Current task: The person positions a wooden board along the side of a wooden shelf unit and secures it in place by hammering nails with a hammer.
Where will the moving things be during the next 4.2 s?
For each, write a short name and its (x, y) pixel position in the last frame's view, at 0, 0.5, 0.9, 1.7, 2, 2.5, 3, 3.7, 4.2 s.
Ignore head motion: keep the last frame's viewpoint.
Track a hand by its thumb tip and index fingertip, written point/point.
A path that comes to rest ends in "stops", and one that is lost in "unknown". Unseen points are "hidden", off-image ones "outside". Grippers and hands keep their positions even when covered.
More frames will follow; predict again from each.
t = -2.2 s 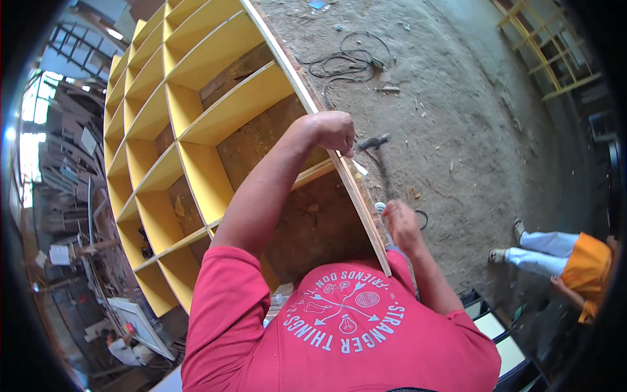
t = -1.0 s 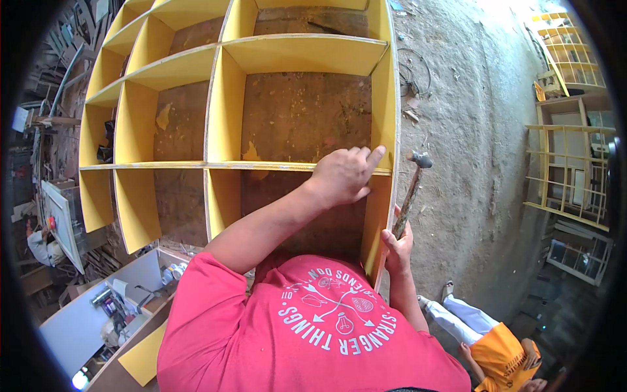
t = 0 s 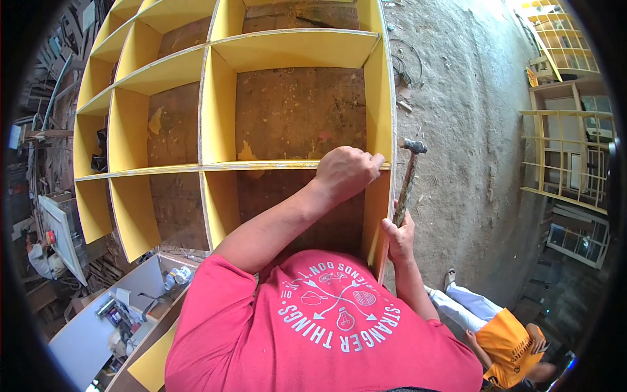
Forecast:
hammer: (408, 176) (406, 173) (404, 173) (414, 186) (439, 196) (430, 189) (402, 189) (412, 192) (428, 183)
left hand: (375, 172)/(369, 166) (376, 170)/(387, 155) (376, 166)/(403, 155) (375, 164)/(385, 153) (376, 164)/(384, 154) (378, 160)/(382, 153) (378, 159)/(385, 149) (371, 154)/(383, 143) (359, 156)/(373, 144)
right hand: (383, 220)/(389, 201) (382, 218)/(388, 199) (377, 218)/(386, 199) (413, 221)/(396, 219) (423, 224)/(407, 224) (414, 223)/(401, 227) (396, 223)/(387, 230) (395, 221)/(388, 225) (407, 207)/(407, 205)

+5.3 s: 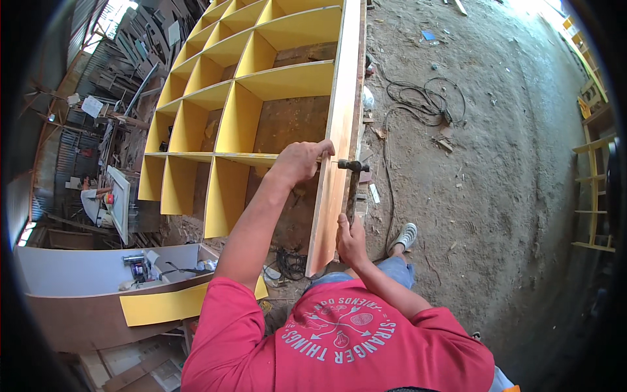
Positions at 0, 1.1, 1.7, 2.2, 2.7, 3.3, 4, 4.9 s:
hammer: (353, 190) (408, 195) (390, 185) (347, 187) (352, 187) (412, 193) (400, 150) (412, 147)
left hand: (313, 159)/(329, 150) (306, 163)/(311, 159) (307, 163)/(310, 162) (311, 162)/(313, 160) (309, 162)/(312, 161) (293, 206)/(294, 197) (301, 210)/(298, 202) (315, 240)/(317, 240)
right hand: (352, 215)/(347, 218) (380, 209)/(370, 213) (373, 206)/(364, 210) (344, 214)/(343, 218) (349, 211)/(346, 214) (403, 216)/(403, 223) (408, 170)/(416, 175) (404, 150)/(416, 153)

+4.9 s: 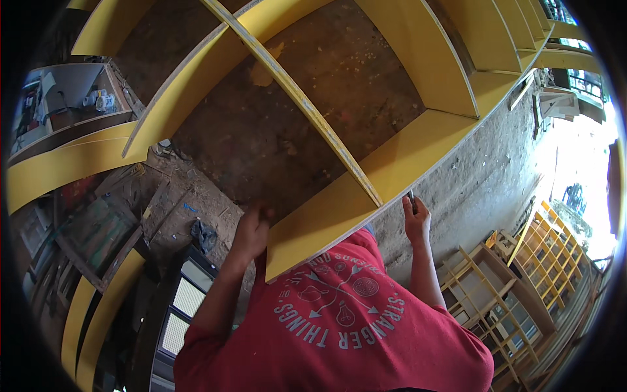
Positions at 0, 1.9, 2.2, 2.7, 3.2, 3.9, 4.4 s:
hammer: (411, 200) (402, 183) (401, 191) (399, 189) (398, 192) (390, 189) (392, 194)
left hand: (270, 212)/(268, 207) (370, 186)/(370, 183) (361, 179)/(362, 179) (343, 182)/(347, 187) (343, 176)/(342, 177) (352, 169)/(349, 169) (350, 167)/(348, 165)
right hand: (406, 198)/(408, 203) (428, 190)/(430, 179) (428, 196)/(429, 186) (428, 192)/(427, 182) (420, 189)/(418, 179) (416, 186)/(408, 176) (417, 192)/(409, 183)

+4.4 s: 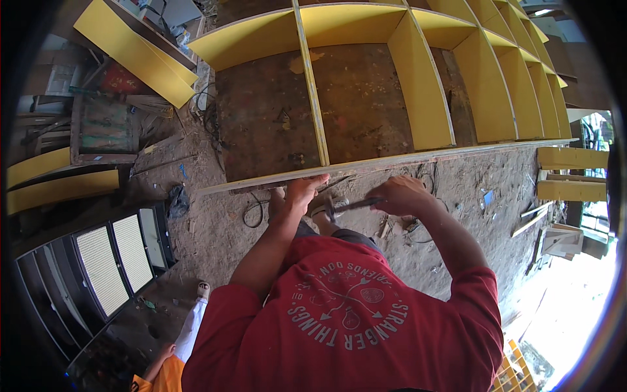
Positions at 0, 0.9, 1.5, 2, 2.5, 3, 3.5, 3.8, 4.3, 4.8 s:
hammer: (351, 206) (353, 204) (360, 210) (416, 206) (377, 141) (361, 143) (398, 156) (385, 214) (348, 208) (356, 220)
left hand: (327, 174)/(327, 175) (321, 183)/(321, 181) (244, 178)/(254, 171) (247, 194)/(252, 180) (252, 194)/(257, 179) (247, 193)/(254, 177) (241, 190)/(253, 179) (241, 177)/(257, 166) (241, 175)/(259, 162) (241, 175)/(260, 161)
right hand: (376, 213)/(372, 205) (377, 210)/(372, 201) (383, 216)/(387, 211) (445, 216)/(443, 206) (398, 144)/(400, 138) (373, 149)/(378, 155) (436, 174)/(438, 163) (411, 219)/(414, 213) (374, 209)/(375, 212) (375, 210)/(377, 211)

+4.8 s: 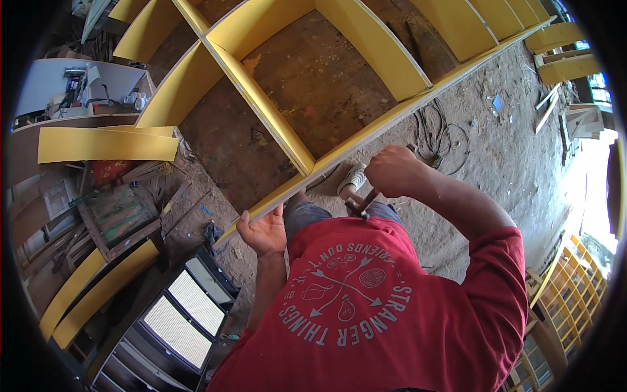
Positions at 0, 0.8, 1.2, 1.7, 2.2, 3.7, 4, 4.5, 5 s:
hammer: (366, 201) (369, 205) (348, 192) (358, 210) (345, 187) (345, 201) (351, 182) (383, 241) (349, 168)
left hand: (242, 213)/(254, 188) (242, 212)/(249, 187) (242, 211)/(249, 186) (243, 211)/(250, 187) (244, 209)/(251, 185) (230, 222)/(240, 200) stops
right hand: (381, 183)/(383, 183) (386, 185)/(381, 188) (381, 185)/(377, 184) (384, 195)/(377, 198) (378, 183)/(364, 185) (375, 204)/(377, 201) (380, 185)/(383, 182) (398, 220)/(399, 216) (378, 171)/(379, 168)

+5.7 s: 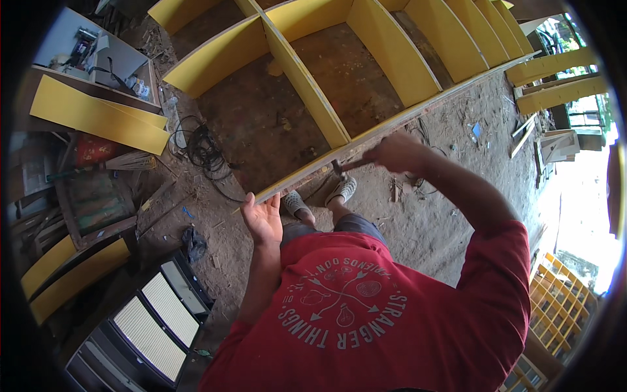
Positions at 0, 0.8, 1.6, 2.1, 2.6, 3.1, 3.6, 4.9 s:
hammer: (352, 166) (379, 205) (357, 161) (368, 184) (379, 212) (382, 207) (378, 208) (469, 131)
left hand: (246, 196)/(255, 180) (246, 196)/(256, 179) (245, 195)/(257, 179) (191, 202)/(174, 197) (274, 123)/(278, 117) (280, 121)/(283, 114) (265, 121)/(267, 116) (406, 94)/(405, 88)
right hand: (380, 165)/(370, 161) (396, 181)/(389, 183) (386, 158)/(378, 155) (390, 196)/(385, 184) (390, 234)/(392, 222) (391, 228)/(393, 216) (389, 230)/(391, 217) (471, 146)/(471, 144)

